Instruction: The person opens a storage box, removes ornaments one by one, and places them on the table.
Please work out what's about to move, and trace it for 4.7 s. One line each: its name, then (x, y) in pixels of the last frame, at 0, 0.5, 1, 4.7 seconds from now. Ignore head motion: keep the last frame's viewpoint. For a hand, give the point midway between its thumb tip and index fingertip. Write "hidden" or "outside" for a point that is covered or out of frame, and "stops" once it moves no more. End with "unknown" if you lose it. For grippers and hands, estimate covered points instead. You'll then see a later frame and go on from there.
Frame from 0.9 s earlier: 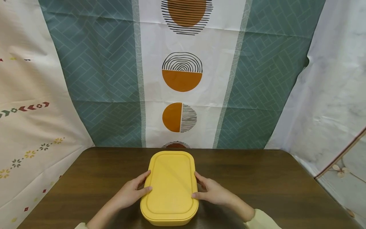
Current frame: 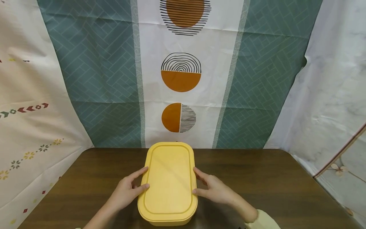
yellow box lid: (169, 180) (158, 181) (132, 187) (112, 193)
left hand: (147, 177) (134, 178) (107, 184) (108, 188)
right hand: (191, 178) (181, 175) (157, 181) (117, 216)

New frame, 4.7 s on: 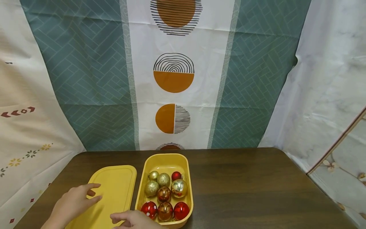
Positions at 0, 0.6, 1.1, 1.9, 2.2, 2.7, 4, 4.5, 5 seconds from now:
shiny copper ball ornament: (165, 211) (165, 211) (165, 211) (165, 211) (164, 211) (165, 207) (189, 175) (200, 162) (198, 157)
left hand: (100, 193) (128, 183) (141, 182) (144, 185) stops
right hand: (109, 223) (150, 197) (159, 204) (160, 212) (160, 213) (160, 208) (189, 174) (200, 160) (199, 156)

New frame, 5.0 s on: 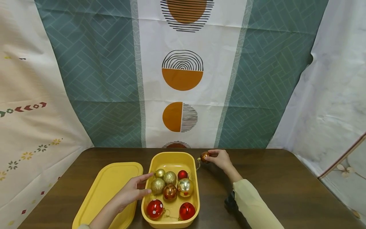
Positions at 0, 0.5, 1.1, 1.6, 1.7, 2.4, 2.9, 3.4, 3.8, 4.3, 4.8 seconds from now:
shiny copper ball ornament: (205, 157) (205, 158) (205, 157) (200, 164) stops
right hand: (206, 155) (205, 156) (205, 156) (205, 154) (204, 154) (187, 166) (170, 184) (166, 189) stops

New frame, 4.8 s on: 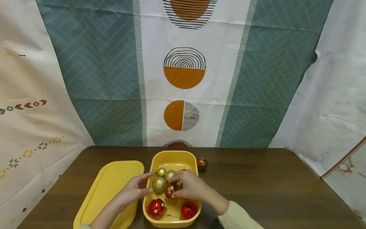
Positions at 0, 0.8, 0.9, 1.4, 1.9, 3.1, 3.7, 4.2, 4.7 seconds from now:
shiny copper ball ornament: (171, 190) (189, 169) (193, 166) (212, 155) (213, 156) (211, 159) stops
right hand: (167, 190) (189, 168) (193, 165) (213, 154) (213, 154) (212, 158) (211, 158) (209, 157) (193, 171)

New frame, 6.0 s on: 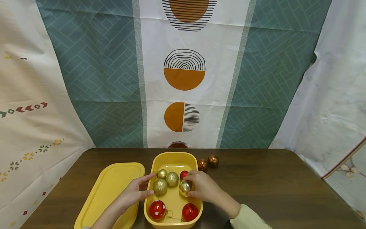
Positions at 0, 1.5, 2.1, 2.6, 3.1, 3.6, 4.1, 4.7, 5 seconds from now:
large shiny gold ball ornament: (186, 187) (214, 159) (228, 157) (228, 160) stops
right hand: (184, 188) (216, 159) (229, 156) (229, 159) (227, 160) (225, 160) (225, 160) (222, 159) (212, 166)

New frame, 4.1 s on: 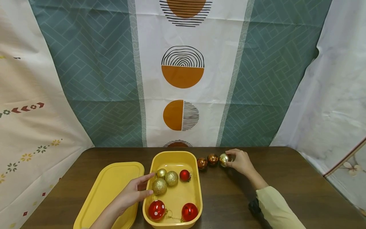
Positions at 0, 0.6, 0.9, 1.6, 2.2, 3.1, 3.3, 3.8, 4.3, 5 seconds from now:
large shiny red ball ornament: (190, 212) (190, 212) (190, 212) (190, 212) (190, 212) (189, 212) (188, 211) (188, 200) (199, 182) (215, 170)
right hand: (225, 158) (222, 158) (212, 165) (185, 195) (185, 205) (184, 213) (184, 211) (185, 199) (198, 180) (215, 169)

